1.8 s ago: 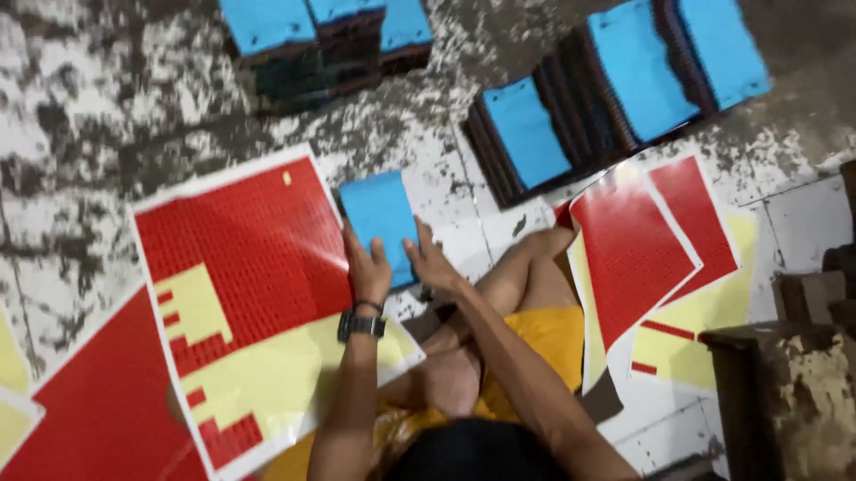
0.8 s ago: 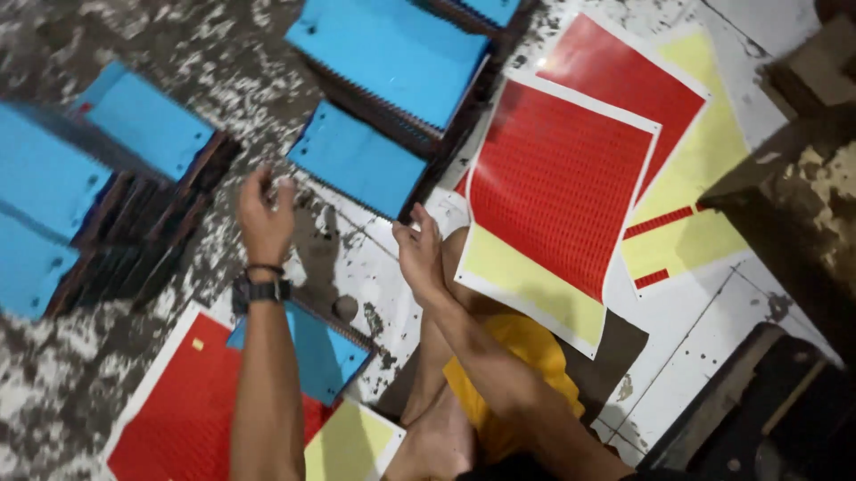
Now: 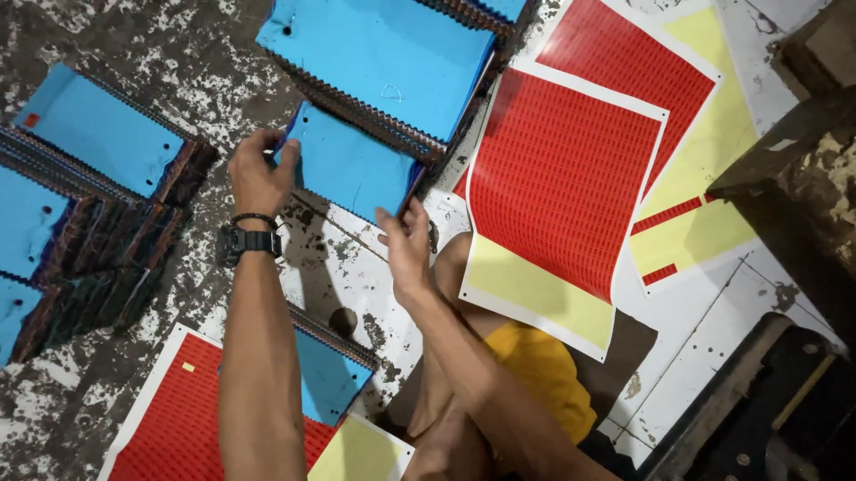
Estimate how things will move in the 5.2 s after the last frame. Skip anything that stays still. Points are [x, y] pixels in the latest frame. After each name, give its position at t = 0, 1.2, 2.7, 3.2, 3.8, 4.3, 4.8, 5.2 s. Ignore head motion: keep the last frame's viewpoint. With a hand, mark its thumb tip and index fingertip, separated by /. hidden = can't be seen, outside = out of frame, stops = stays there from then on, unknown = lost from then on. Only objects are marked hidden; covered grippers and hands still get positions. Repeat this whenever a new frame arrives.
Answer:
blue-topped fabric swatch bundle: [350, 163] [358, 177] [311, 393] [295, 384] [281, 383] [291, 382] [292, 386] [289, 397]
left hand: [290, 139]/[281, 135] [303, 144]/[273, 131] [354, 474]/[299, 451] [315, 451]/[305, 428] [313, 462]/[287, 436] [311, 430]/[307, 430] [309, 433]/[309, 426] [261, 419]/[244, 398]
right hand: [375, 209]/[410, 199] [401, 194]/[406, 200] [274, 343]/[283, 330] [247, 354]/[271, 322] [238, 349]/[258, 303] [240, 362]/[273, 305] [221, 392]/[262, 322] [241, 382]/[268, 327]

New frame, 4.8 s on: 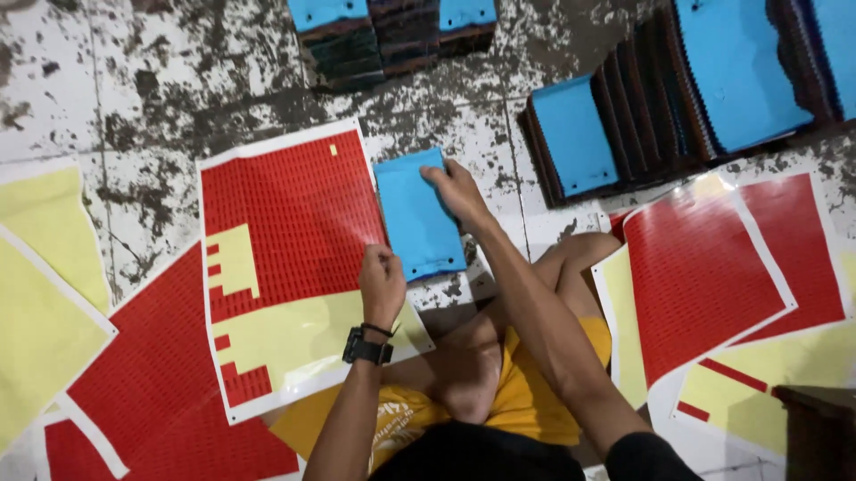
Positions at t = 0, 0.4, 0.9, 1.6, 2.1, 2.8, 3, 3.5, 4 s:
blue-topped fabric swatch bundle: [574, 136] [574, 136] [574, 136] [566, 142] [566, 132] [557, 156] [547, 165] [501, 208] [422, 222]
left hand: [393, 257]/[390, 255] [396, 210]/[377, 194] [423, 187]/[412, 159] [541, 114]/[514, 98] [544, 116]/[513, 91] [580, 143]/[522, 142] [561, 148]/[511, 144] [507, 254]/[455, 195] [425, 277]/[377, 239]
right hand: [406, 164]/[437, 160] [439, 165]/[449, 162] [512, 175]/[529, 165] [584, 183]/[595, 196] [593, 164]/[592, 184] [588, 130]/[565, 154] [575, 128]/[570, 148] [503, 134]/[502, 131] [412, 147]/[417, 147]

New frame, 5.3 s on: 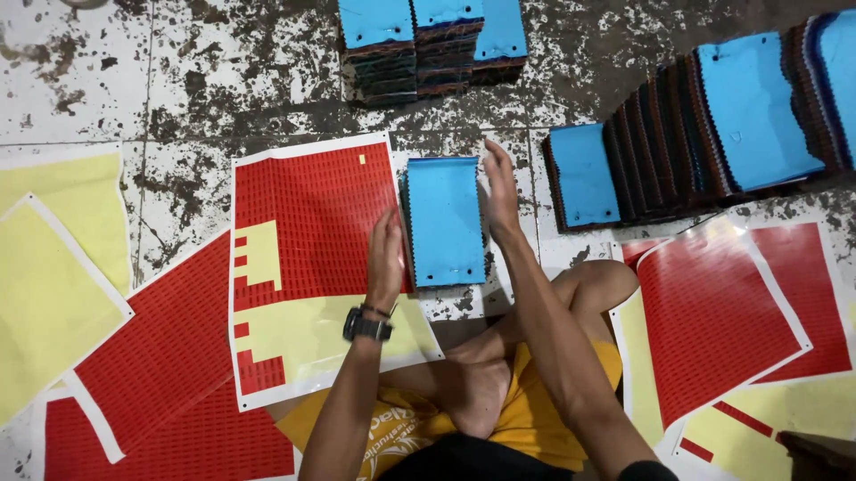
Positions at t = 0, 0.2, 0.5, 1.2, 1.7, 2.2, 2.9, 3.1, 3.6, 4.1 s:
blue-topped fabric swatch bundle: [584, 175] [584, 175] [584, 175] [567, 186] [563, 172] [556, 188] [557, 200] [565, 195] [457, 239] [461, 225]
left hand: [397, 220]/[390, 207] [403, 205]/[398, 182] [413, 203]/[401, 186] [546, 219]/[541, 199] [568, 208]/[538, 202] [564, 215]/[534, 214] [573, 234]/[535, 219] [570, 249]/[523, 231] [456, 304]/[426, 293] [450, 298]/[420, 280]
right hand: [488, 150]/[487, 141] [483, 168]/[476, 147] [487, 160]/[479, 150] [585, 223]/[607, 232] [578, 209]/[573, 226] [572, 188]/[559, 208] [573, 164]/[562, 170] [587, 148]/[571, 148] [452, 181]/[450, 183] [465, 165]/[467, 164]

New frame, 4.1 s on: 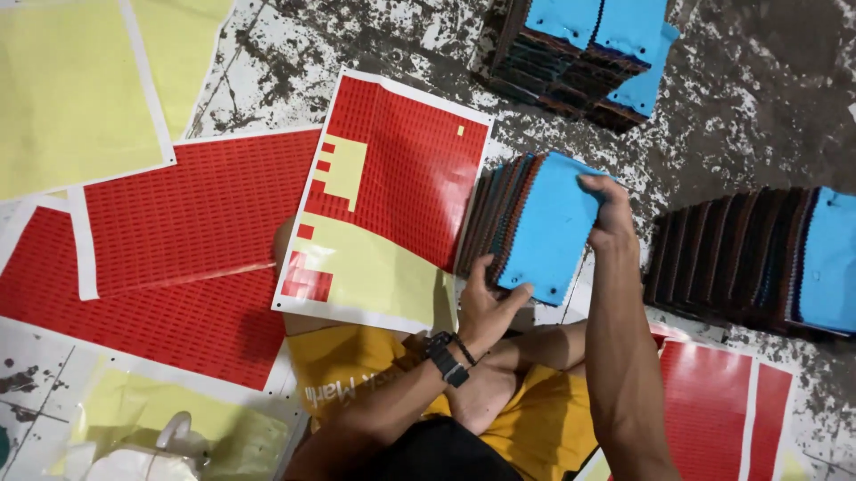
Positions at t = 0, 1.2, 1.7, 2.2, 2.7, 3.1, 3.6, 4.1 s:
blue-topped fabric swatch bundle: [550, 228] [547, 224] [539, 222] [538, 222] [534, 225] [527, 222] [538, 219] [570, 211]
left hand: [528, 288]/[492, 259] [493, 259]/[474, 239] [503, 190]/[505, 159] [531, 168]/[521, 133] [496, 169]/[493, 143] [491, 191]/[493, 177] [532, 186]/[516, 175] [586, 225]/[585, 237]
right hand: [579, 178]/[574, 177] [626, 168]/[638, 152] [613, 202]/[602, 170] [609, 203]/[606, 171] [616, 208]/[609, 178] [584, 197]/[567, 187] [581, 194]/[569, 174] [662, 321]/[666, 321]

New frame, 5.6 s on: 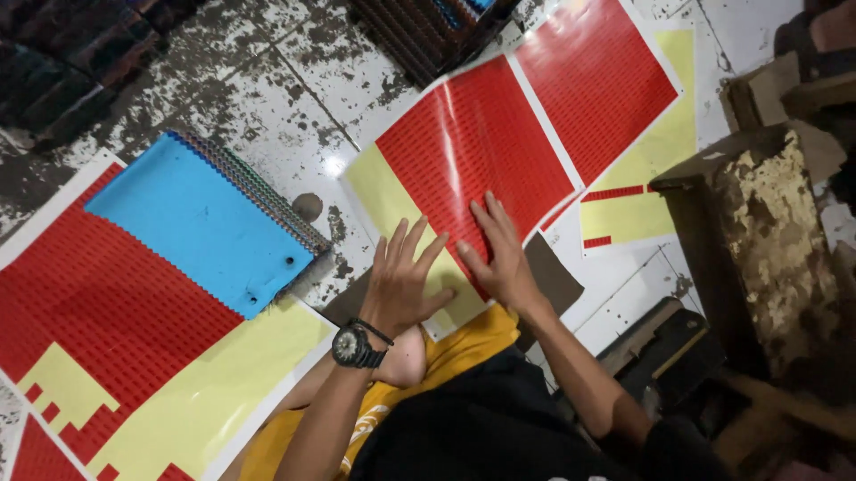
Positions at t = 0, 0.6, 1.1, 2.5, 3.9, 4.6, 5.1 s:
small red sticker: hidden hidden hidden [470, 273] [454, 268] [456, 264] [448, 263]
small red sticker: hidden hidden hidden hidden [452, 254] [451, 250] [435, 245]
left hand: [452, 295]/[447, 234] [464, 287]/[467, 272] [477, 305]/[479, 301] [486, 307]/[471, 272] [465, 291]/[449, 256] [467, 290]/[450, 256] [461, 284]/[438, 251]
right hand: [459, 246]/[472, 203] [481, 303]/[502, 284] [486, 301]/[499, 295] [489, 304]/[485, 297] [479, 284]/[486, 284] [476, 286]/[483, 283] [467, 287]/[489, 266]

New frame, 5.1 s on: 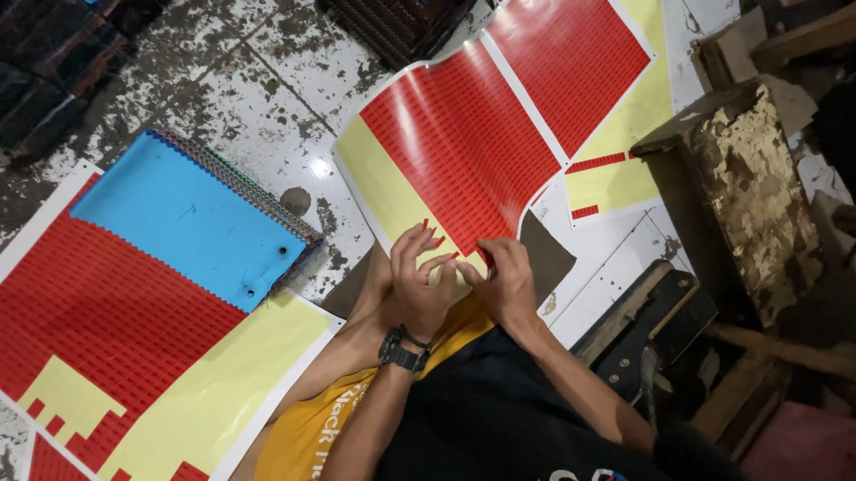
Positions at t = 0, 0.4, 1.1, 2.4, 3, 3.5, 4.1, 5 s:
small red sticker: [453, 255] [446, 249] [445, 248] [442, 245] [337, 231] [125, 311] [86, 226] hidden
small red sticker: [439, 240] [432, 237] [433, 237] [428, 236] [318, 219] hidden hidden hidden
small red sticker: [424, 224] [421, 224] [417, 224] [411, 224] [294, 216] hidden hidden hidden
left hand: [454, 260]/[428, 230] [452, 257]/[428, 230] [421, 254]/[418, 228] [398, 252]/[397, 226] [267, 264]/[279, 222] [73, 332]/[127, 299] [124, 260]/[93, 233] [113, 246]/[97, 210]
right hand: [460, 264]/[480, 241] [470, 258]/[478, 252] [464, 250]/[479, 235] [461, 251]/[465, 248] [351, 294]/[361, 273] [152, 292]/[141, 294] [90, 216]/[92, 217] [141, 195]/[115, 171]

